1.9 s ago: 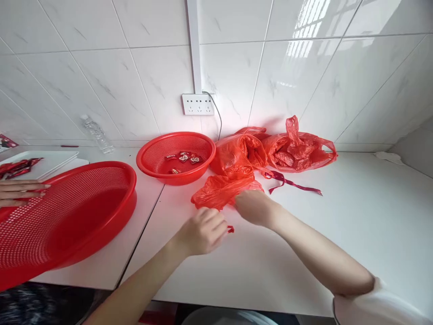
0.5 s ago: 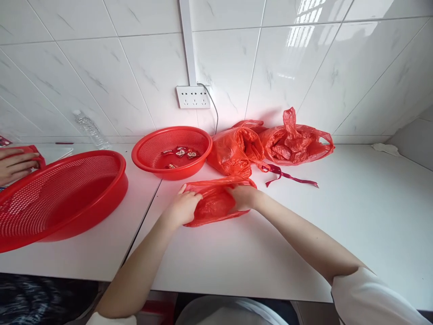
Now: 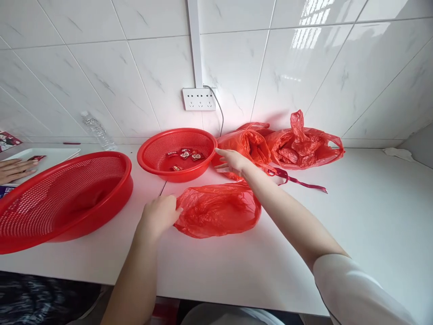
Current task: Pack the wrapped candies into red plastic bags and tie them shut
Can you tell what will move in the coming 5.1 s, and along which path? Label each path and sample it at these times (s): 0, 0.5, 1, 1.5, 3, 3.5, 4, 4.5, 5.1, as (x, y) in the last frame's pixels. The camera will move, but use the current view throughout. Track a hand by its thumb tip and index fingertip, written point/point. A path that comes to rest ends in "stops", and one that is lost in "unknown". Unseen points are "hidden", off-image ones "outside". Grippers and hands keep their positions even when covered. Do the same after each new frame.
red plastic colander basket: (177, 154) (179, 148) (231, 120) (216, 128) (54, 149) (1, 268) (65, 211) stops
red plastic colander basket: (62, 199) (62, 199) (62, 199) (62, 199) hidden (170, 157) (171, 157) (173, 151) (173, 151)
red plastic bag: (218, 209) (215, 210) (224, 202) (224, 201) (217, 209) (217, 209) (217, 209) (226, 199) (244, 184)
batch of wrapped candies: (185, 157) (185, 149) (233, 161) (225, 169) (218, 208) (218, 208) (218, 208) (217, 200) hidden
batch of wrapped candies: hidden hidden hidden (74, 212) hidden (166, 161) (170, 160) (172, 155) (172, 155)
left hand: (186, 207)/(180, 207) (195, 189)/(195, 190) (189, 182)/(191, 177) (184, 182)/(185, 177) unknown
right hand: (215, 150)/(215, 153) (215, 155)/(213, 155) (279, 153)/(272, 151) (285, 164)/(276, 159) (193, 152)/(181, 155) (101, 216)/(106, 219) (103, 230)/(109, 217) (252, 180)/(254, 185) (253, 152)/(245, 148)

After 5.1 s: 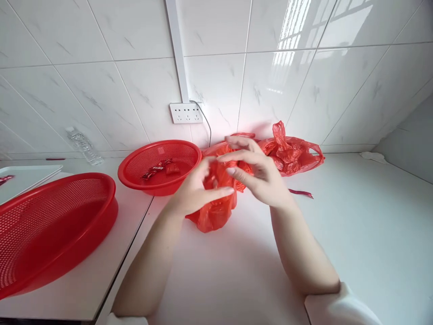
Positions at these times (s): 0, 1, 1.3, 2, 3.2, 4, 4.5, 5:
red plastic bag: (215, 203) (198, 213) hidden (224, 221) (405, 218) (415, 196) stops
dark red ribbon strap: (300, 193) (300, 193) (300, 193) (300, 193) (300, 193) (360, 179) (374, 176) (374, 176)
left hand: (230, 185)/(227, 164) (206, 163)/(218, 167) (219, 191)/(218, 202) (193, 191)/(190, 195) (198, 212)/(196, 216) (198, 218)/(198, 223) (198, 217)/(199, 222) (205, 230)/(209, 211)
right hand: (230, 168)/(222, 164) (228, 196)/(229, 197) (223, 169)/(217, 173) (243, 184)/(238, 186) (393, 190)/(391, 190) unknown

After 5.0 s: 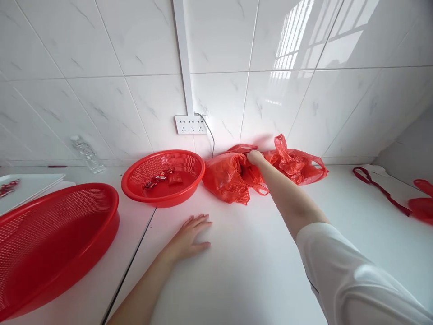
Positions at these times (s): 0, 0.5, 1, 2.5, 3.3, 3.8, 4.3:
red plastic colander basket: (163, 177) (163, 177) (163, 177) (166, 181) (200, 157) (211, 164) (208, 166)
red plastic bag: (242, 154) (234, 168) (228, 244) (213, 238) (211, 235) (206, 230) hidden
batch of wrapped candies: (163, 179) (163, 179) (163, 179) (163, 179) (191, 169) (215, 189) hidden
left hand: (211, 246)/(215, 225) (197, 231)/(203, 227) (209, 240)/(204, 250) (190, 230)/(181, 219) (186, 208)/(189, 216) (187, 203)/(188, 207) unknown

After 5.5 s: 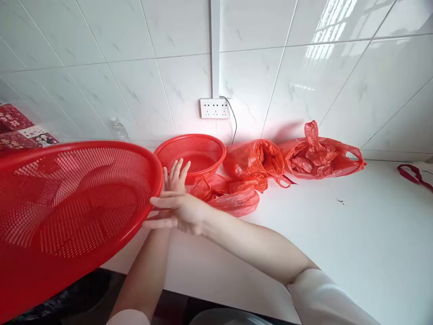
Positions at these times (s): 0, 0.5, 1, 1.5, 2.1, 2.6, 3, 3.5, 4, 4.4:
red plastic colander basket: (74, 217) (77, 214) (107, 181) stops
red plastic bag: (229, 196) (229, 196) (229, 196) (229, 196) (257, 183) (264, 186) (250, 183) (271, 183) (260, 195) (253, 203)
left hand: (190, 178)/(189, 166) (185, 181)/(191, 165) (191, 179)/(197, 175) (206, 186)/(200, 194) (253, 165)/(247, 138) (248, 154)/(249, 172) (236, 148)/(242, 162) (241, 162)/(258, 149) (224, 161)/(230, 153) (209, 188)/(212, 190)
right hand: (146, 202)/(149, 201) (124, 212)/(125, 213) (172, 231)/(160, 231) (256, 177)/(259, 183) (280, 145)/(280, 144) (257, 160)/(253, 158) (261, 192)/(257, 192) (249, 161)/(242, 150) (259, 176)/(263, 185) (277, 189)/(278, 192)

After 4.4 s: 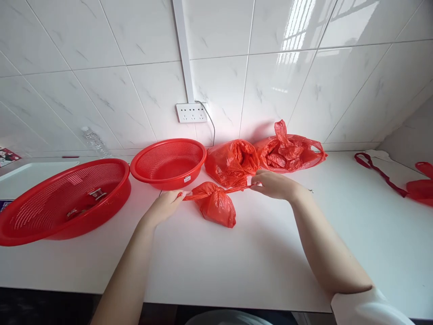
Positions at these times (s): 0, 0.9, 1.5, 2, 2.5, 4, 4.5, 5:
red plastic colander basket: (168, 162) (167, 163) (168, 166) (167, 167) (66, 225) (97, 195) stops
red plastic colander basket: (65, 200) (65, 200) (65, 200) (49, 214) (67, 161) (169, 160) stops
red plastic bag: (216, 204) (316, 197) (390, 192) stops
red plastic bag: (286, 146) (286, 146) (286, 146) (286, 146) (286, 146) (295, 136) (239, 145) (230, 165)
batch of wrapped candies: (87, 202) (87, 202) (87, 202) (87, 202) (111, 181) (183, 170) stops
left hand: (186, 194)/(191, 195) (176, 185)/(175, 178) (179, 189)/(179, 184) (177, 191)/(178, 189) (144, 185)/(143, 188) (205, 201)/(213, 195) (210, 177)/(200, 155) (192, 183)/(197, 182)

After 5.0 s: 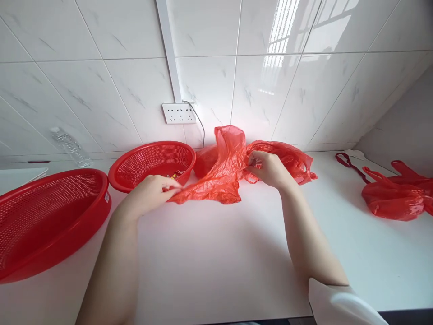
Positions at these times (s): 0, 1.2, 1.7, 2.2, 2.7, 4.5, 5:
red plastic colander basket: (49, 221) (49, 221) (49, 221) (49, 221) (49, 221) (49, 221) outside
red plastic colander basket: (152, 165) (152, 165) (152, 165) (152, 165) (151, 169) hidden (205, 112)
red plastic bag: (220, 172) (222, 193) (211, 210) (206, 208) (190, 214) (208, 200) (207, 202)
batch of wrapped candies: (176, 174) (176, 174) (176, 174) (176, 174) (176, 174) (208, 197) (202, 199)
left hand: (180, 191)/(185, 190) (213, 213)/(204, 222) (186, 222)/(188, 203) (187, 202)/(186, 200) (175, 215)/(171, 206) (183, 186)/(183, 176) (112, 187)/(86, 190)

